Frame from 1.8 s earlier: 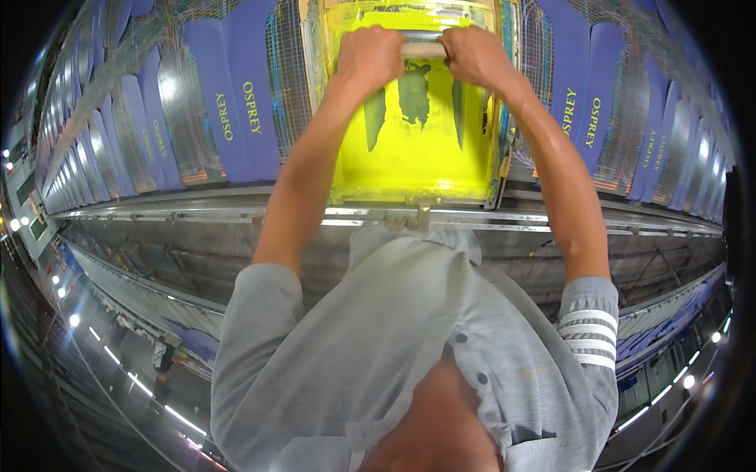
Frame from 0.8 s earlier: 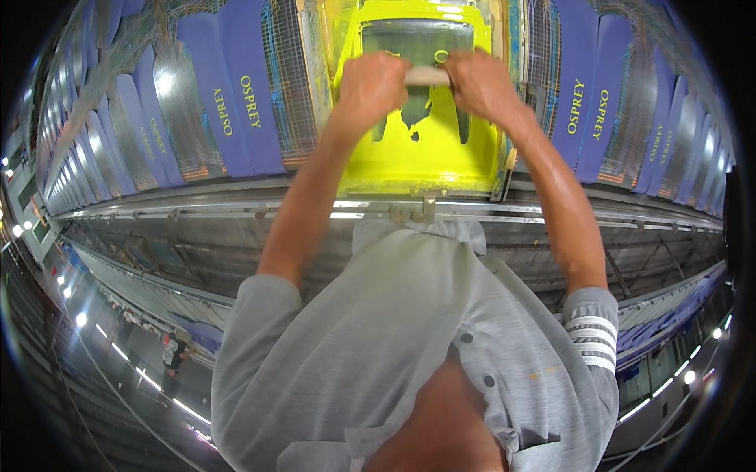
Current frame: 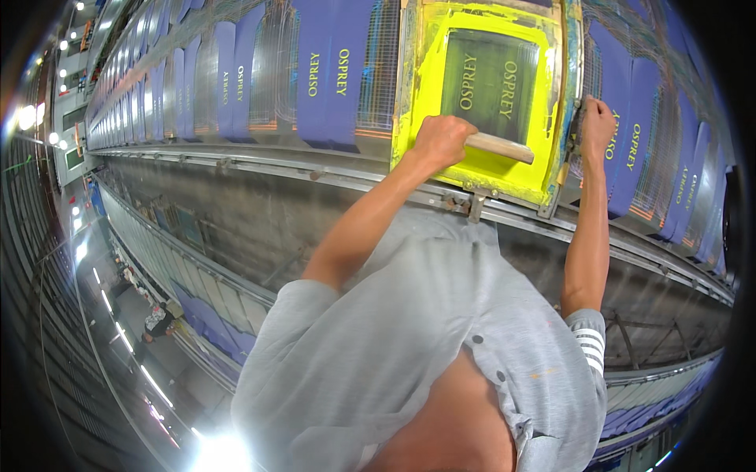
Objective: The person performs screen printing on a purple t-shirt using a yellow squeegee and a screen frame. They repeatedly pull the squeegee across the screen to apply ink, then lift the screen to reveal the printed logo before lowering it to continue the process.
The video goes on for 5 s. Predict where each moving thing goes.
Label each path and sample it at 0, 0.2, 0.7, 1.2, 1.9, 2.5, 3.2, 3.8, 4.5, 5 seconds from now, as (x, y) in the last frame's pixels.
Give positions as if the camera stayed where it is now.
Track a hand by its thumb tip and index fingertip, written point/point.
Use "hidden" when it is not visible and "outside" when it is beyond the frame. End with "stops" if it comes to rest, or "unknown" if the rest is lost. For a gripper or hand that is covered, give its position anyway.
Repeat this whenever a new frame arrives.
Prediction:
wooden-handled squeegee: (487, 144) (427, 127) (332, 118) (333, 128) (346, 36) (339, 60) (333, 119) (342, 78) (342, 121) (248, 117)
screen printing frame with yellow ink: (487, 92) (423, 70) (335, 67) (339, 71) (325, 68) (325, 68) (325, 68) (325, 68) (347, 72) (248, 77)
left hand: (454, 144)/(471, 133) (395, 129)/(412, 116) (305, 118)/(321, 111) (311, 128)/(322, 117) (325, 43)/(334, 38) (318, 67)/(326, 62) (313, 123)/(325, 116) (319, 83)/(334, 76) (317, 125)/(331, 116) (233, 121)/(243, 113)
right hand: (586, 96)/(585, 99) (536, 76)/(534, 77) (430, 59)/(434, 63) (428, 57)/(433, 62) (370, 38)/(367, 36) (361, 63)/(362, 64) (350, 122)/(350, 121) (361, 76)/(358, 74) (439, 56)/(448, 62) (309, 56)/(316, 60)

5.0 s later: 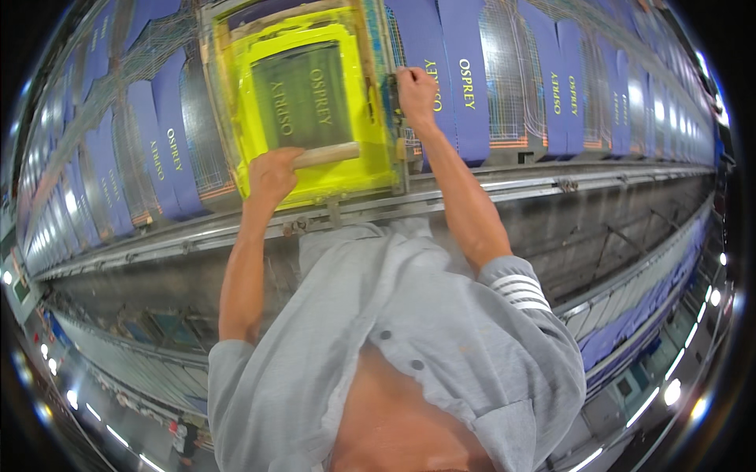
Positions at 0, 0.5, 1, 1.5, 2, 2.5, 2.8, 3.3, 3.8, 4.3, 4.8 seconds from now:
wooden-handled squeegee: (315, 157) (300, 161) (294, 118) (292, 106) (286, 87) (295, 137) (294, 145) (289, 85) (303, 162) (273, 166) (182, 194)
screen printing frame with yellow ink: (302, 99) (288, 108) (277, 106) (277, 106) (277, 106) (277, 106) (277, 106) (277, 106) (277, 106) (259, 112) (174, 147)
left hand: (290, 167)/(303, 152) (272, 166)/(283, 154) (265, 127)/(268, 123) (269, 117)/(275, 112) (262, 100)/(268, 96) (271, 149)/(284, 137) (270, 156)/(280, 148) (265, 98)/(272, 93) (277, 172)/(289, 159) (246, 180)/(258, 164) (164, 201)/(173, 190)
right hand: (403, 69)/(401, 74) (380, 71)/(383, 76) (293, 78)/(312, 64) (320, 104)/(315, 101) (315, 85)/(312, 84) (318, 133)/(314, 132) (319, 143)/(317, 140) (314, 81)/(313, 80) (331, 109)/(340, 84) (355, 67)/(360, 67) (230, 109)/(237, 110)

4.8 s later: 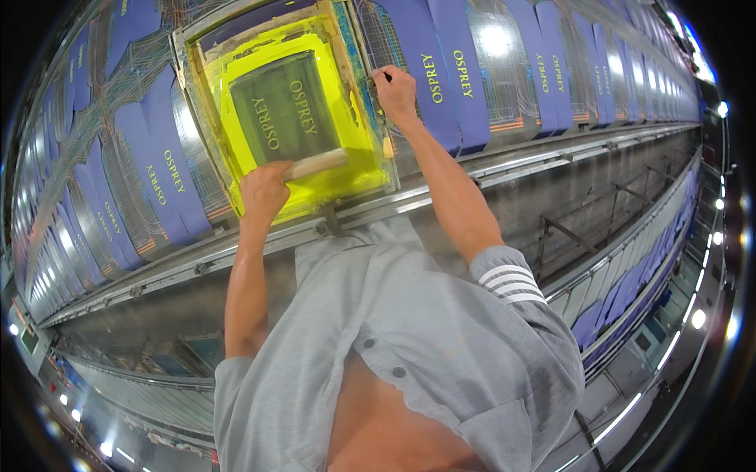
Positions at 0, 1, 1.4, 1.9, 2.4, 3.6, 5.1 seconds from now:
wooden-handled squeegee: (306, 168) (272, 72) (299, 141) (283, 73) (308, 166) (315, 166) (191, 229)
screen printing frame with yellow ink: (283, 113) (289, 115) (289, 115) (289, 115) (289, 115) (289, 115) (177, 166)
left hand: (278, 178)/(290, 163) (252, 84)/(256, 77) (274, 153)/(285, 142) (258, 89)/(265, 83) (285, 177)/(297, 164) (287, 177)/(297, 165) (175, 233)/(178, 224)
right hand: (376, 71)/(378, 74) (300, 75)/(297, 67) (325, 135)/(322, 135) (313, 68)/(306, 68) (333, 161)/(329, 160) (352, 94)/(358, 68) (230, 120)/(235, 122)

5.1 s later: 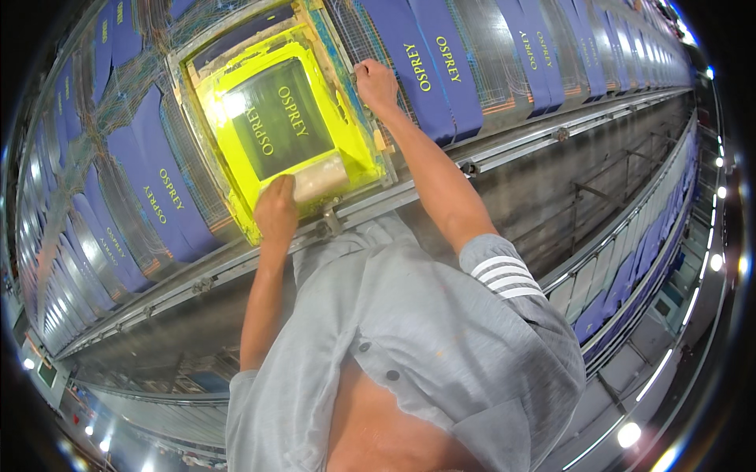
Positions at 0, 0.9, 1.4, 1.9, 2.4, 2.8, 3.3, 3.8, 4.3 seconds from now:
wooden-handled squeegee: (312, 184) (302, 165) (260, 74) (301, 178) (256, 96) (294, 183) (296, 177) (210, 225) (196, 233)
screen printing frame with yellow ink: (278, 118) (277, 118) (277, 118) (277, 118) (277, 118) (277, 118) (274, 113) (177, 173) (171, 188)
left hand: (286, 192)/(292, 179) (282, 174)/(290, 163) (242, 90)/(246, 86) (281, 187)/(289, 177) (238, 108)/(243, 105) (273, 191)/(280, 180) (271, 190)/(280, 177) (190, 239)/(196, 226) (179, 245)/(185, 231)
right hand: (357, 68)/(357, 73) (322, 155)/(320, 152) (288, 72)/(285, 73) (320, 166)/(319, 164) (286, 97)/(284, 91) (308, 185)/(306, 173) (357, 67)/(359, 74) (239, 121)/(250, 130) (227, 131)/(238, 144)

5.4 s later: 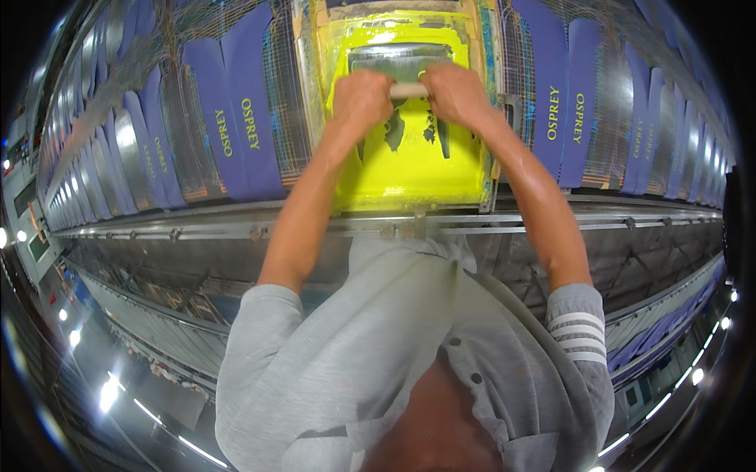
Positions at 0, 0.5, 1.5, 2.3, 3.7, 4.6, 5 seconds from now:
wooden-handled squeegee: (408, 90) (402, 74) (406, 40) (399, 156) (263, 178) (258, 142) (254, 112)
screen printing frame with yellow ink: (404, 101) (404, 101) (404, 101) (404, 101) (250, 113) (239, 122) (239, 122)
left hand: (380, 97)/(393, 86) (371, 83)/(382, 76) (373, 50)/(384, 44) (370, 165)/(381, 148) (241, 182)/(250, 168) (240, 148)/(248, 140) (233, 125)/(240, 116)
right hand: (437, 95)/(433, 90) (433, 83)/(428, 81) (434, 49)/(427, 46) (482, 86)/(496, 80) (339, 77)/(348, 80) (279, 141)/(276, 138) (278, 112)/(278, 110)

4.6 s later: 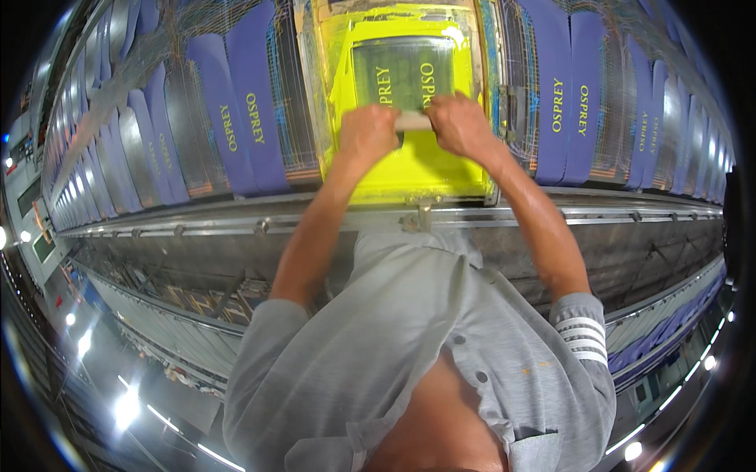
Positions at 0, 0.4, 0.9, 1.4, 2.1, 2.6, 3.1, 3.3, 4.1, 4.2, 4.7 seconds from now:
wooden-handled squeegee: (412, 122) (409, 87) (414, 125) (409, 46) (413, 162) (411, 159) (269, 174) (265, 172) (256, 190) (254, 191) (250, 196)
screen printing frame with yellow ink: (404, 90) (404, 90) (404, 90) (404, 90) (404, 90) (395, 90) (256, 108) (252, 109) (250, 107) (253, 104) (261, 97)
left hand: (386, 126)/(396, 118) (380, 97)/(387, 89) (387, 131)/(401, 119) (377, 57)/(389, 47) (391, 165)/(403, 152) (370, 168)/(383, 155) (245, 181)/(256, 169) (240, 180)/(252, 168) (233, 191)/(244, 177) (233, 192)/(243, 177) (231, 199)/(243, 180)
right hand: (441, 124)/(436, 121) (442, 92)/(437, 91) (444, 126)/(440, 124) (442, 53)/(437, 51) (446, 153)/(444, 120) (509, 68)/(502, 76) (350, 82)/(353, 83) (341, 83)/(347, 86) (325, 95)/(326, 97) (323, 95)/(324, 99) (318, 99)/(320, 104)

